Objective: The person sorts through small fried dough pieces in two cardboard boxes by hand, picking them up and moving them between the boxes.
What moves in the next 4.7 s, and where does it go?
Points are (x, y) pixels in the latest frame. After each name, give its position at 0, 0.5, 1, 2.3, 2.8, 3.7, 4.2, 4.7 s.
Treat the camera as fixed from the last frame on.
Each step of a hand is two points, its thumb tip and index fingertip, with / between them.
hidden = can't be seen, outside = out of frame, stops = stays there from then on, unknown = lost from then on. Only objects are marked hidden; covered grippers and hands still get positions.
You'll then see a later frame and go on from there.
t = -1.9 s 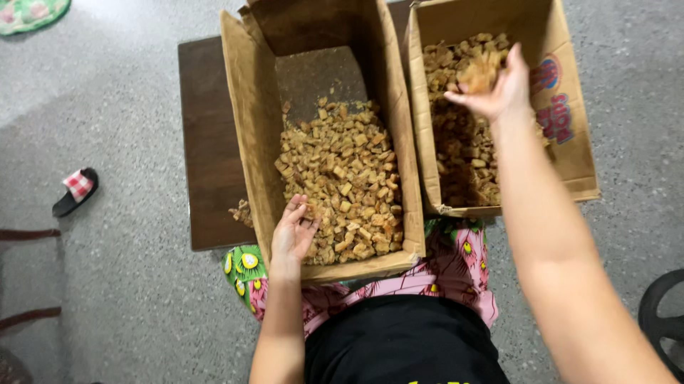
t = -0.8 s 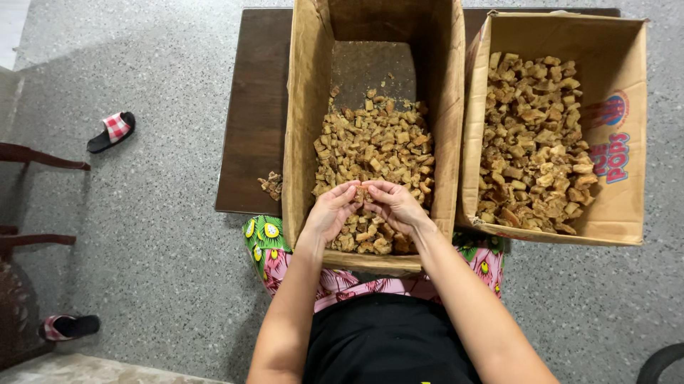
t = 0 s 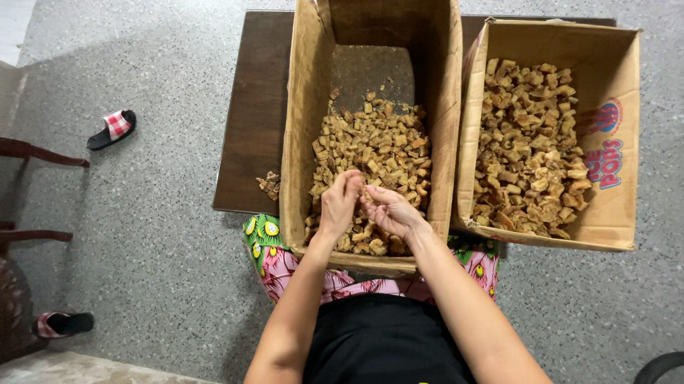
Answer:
left hand: (358, 179)/(358, 174) (360, 177)/(356, 167) (334, 164)/(338, 164) (354, 180)/(358, 178) (345, 177)/(359, 175) (345, 177)/(359, 183) (357, 185)/(360, 185) (354, 183)/(357, 183)
right hand: (373, 188)/(365, 192) (372, 186)/(364, 186) (381, 183)/(376, 178) (366, 187)/(360, 184) (372, 186)/(362, 181) (368, 188)/(358, 193) (364, 193)/(355, 189) (359, 200)/(359, 186)

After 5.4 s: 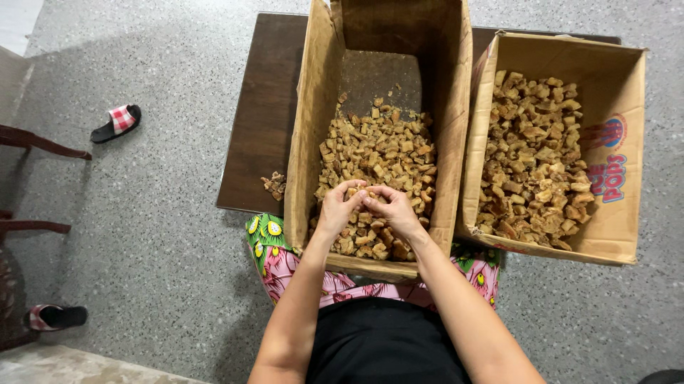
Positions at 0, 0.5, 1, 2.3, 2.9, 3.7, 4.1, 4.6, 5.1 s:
handful of fried dough pieces: (366, 194) (379, 189) (388, 191) (409, 194) (385, 201) (391, 201) (388, 199) (386, 200) (385, 208)
left hand: (363, 192)/(365, 184) (359, 190)/(360, 183) (388, 198)/(384, 169) (376, 199)/(381, 202) (364, 183)/(362, 187) (384, 189)/(390, 185) (362, 178)/(368, 174) (354, 177)/(363, 185) (378, 191)/(372, 178)
right hand: (367, 198)/(363, 190) (383, 186)/(378, 180) (405, 173)/(385, 178) (425, 169)/(409, 172) (380, 186)/(375, 185) (408, 173)/(383, 179) (406, 172)/(381, 176) (391, 178)/(380, 184) (382, 187)/(374, 188)

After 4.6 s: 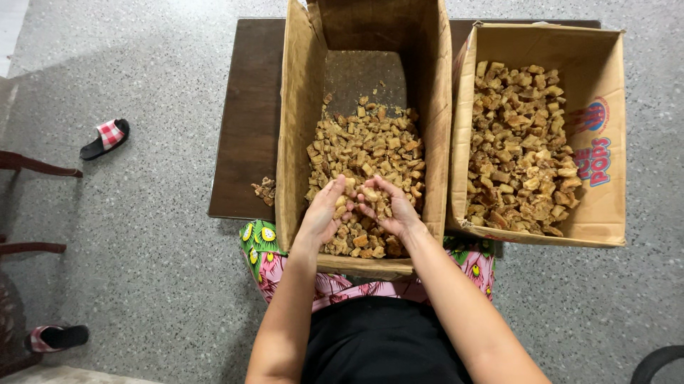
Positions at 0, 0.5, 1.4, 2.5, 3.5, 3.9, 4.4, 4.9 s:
handful of fried dough pieces: (375, 198) (375, 206) (383, 201) (379, 201) (393, 192) (559, 131) hidden hidden
left hand: (340, 178)/(351, 184) (366, 190)/(359, 177) (380, 189)/(374, 164) (364, 176)/(366, 189) (332, 185)/(332, 174) (341, 189)/(340, 175) (378, 224)/(378, 211) (377, 202)/(382, 171)
right hand: (378, 176)/(367, 182) (370, 186)/(362, 187) (390, 171)/(372, 176) (386, 170)/(367, 177) (406, 168)/(391, 171) (595, 100)/(585, 108) (395, 172)/(397, 162) (394, 173)/(366, 182)

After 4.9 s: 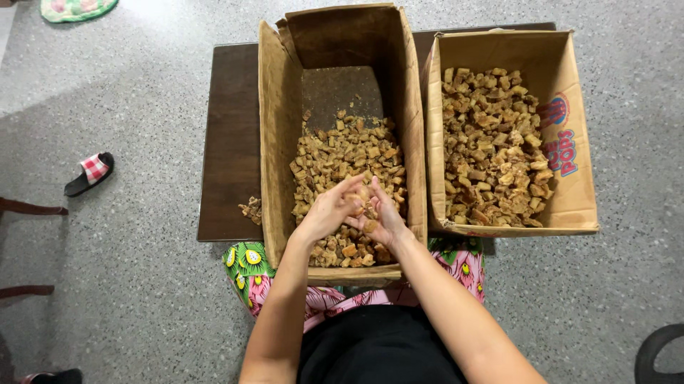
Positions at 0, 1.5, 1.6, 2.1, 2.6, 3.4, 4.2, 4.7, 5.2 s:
handful of fried dough pieces: (367, 208) (361, 212) (360, 210) (370, 199) (387, 189) (384, 192) (369, 195) (366, 198) (371, 194)
left hand: (359, 204)/(361, 173) (348, 187)/(348, 182) (335, 177)/(339, 175) (362, 204)/(366, 188) (372, 225)/(367, 201) (339, 238)/(334, 229) (360, 181)/(367, 163) (355, 180)/(352, 164) (326, 194)/(322, 178)
right hand: (375, 174)/(348, 185) (355, 188)/(347, 195) (355, 188)/(348, 191) (386, 167)/(356, 168) (412, 169)/(388, 166) (403, 174)/(382, 168) (384, 171)/(357, 170) (372, 174)/(364, 169) (397, 169)/(362, 165)

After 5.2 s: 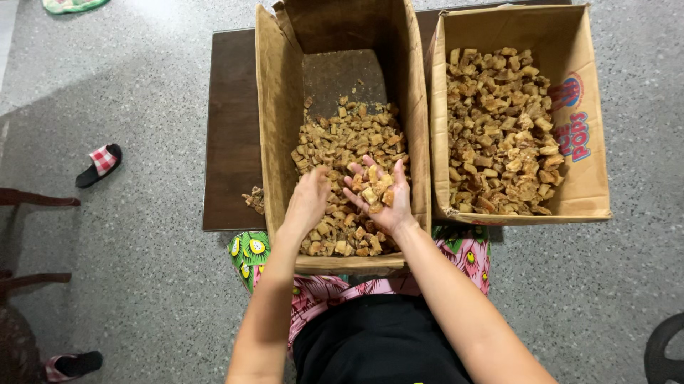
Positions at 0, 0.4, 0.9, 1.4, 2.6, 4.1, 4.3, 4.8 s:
left hand: (328, 187)/(325, 170) (345, 231)/(331, 204) (333, 204)/(338, 177) (336, 183)/(349, 155) (310, 185)/(309, 175) (329, 167)/(315, 153) (339, 145)/(318, 125) (347, 171)/(330, 145)
right hand: (401, 161)/(365, 157) (402, 163)/(375, 159) (400, 159)/(370, 157) (377, 165)/(350, 164) (389, 158)/(364, 167) (375, 160)/(380, 147) (368, 146)/(375, 121) (345, 176)/(355, 141)

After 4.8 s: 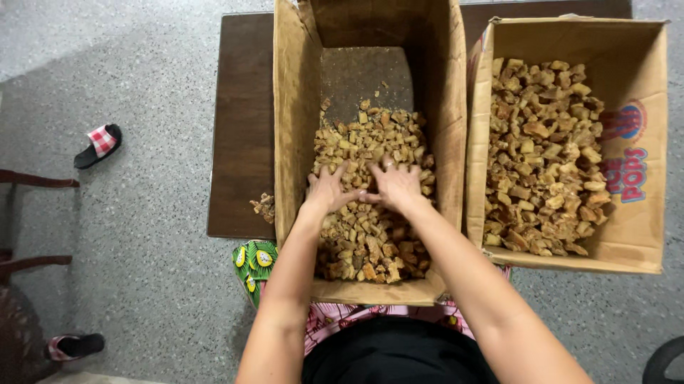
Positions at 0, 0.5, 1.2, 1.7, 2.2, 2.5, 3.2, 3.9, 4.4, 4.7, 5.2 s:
handful of fried dough pieces: hidden (383, 219) (372, 220) (372, 220) (370, 220) (366, 222) (369, 217) (375, 222) (375, 220) (456, 217) hidden
left hand: (363, 193)/(345, 162) (344, 231)/(334, 215) (343, 226)/(343, 217) (361, 220)/(361, 202) (340, 199)/(351, 198) (345, 201)/(354, 200) (312, 206)/(320, 195) (374, 220)/(378, 196) (314, 203)/(314, 193) (318, 207)/(313, 193) (329, 211)/(323, 196)
right hand: (361, 200)/(373, 161) (386, 200)/(375, 197) (392, 189)/(362, 197) (395, 187)/(354, 193) (394, 190)/(355, 194) (396, 191)/(350, 198) (398, 189)/(357, 193) (399, 190)/(356, 199) (389, 192)/(364, 193) (477, 188)/(455, 184) (540, 182)/(517, 182)

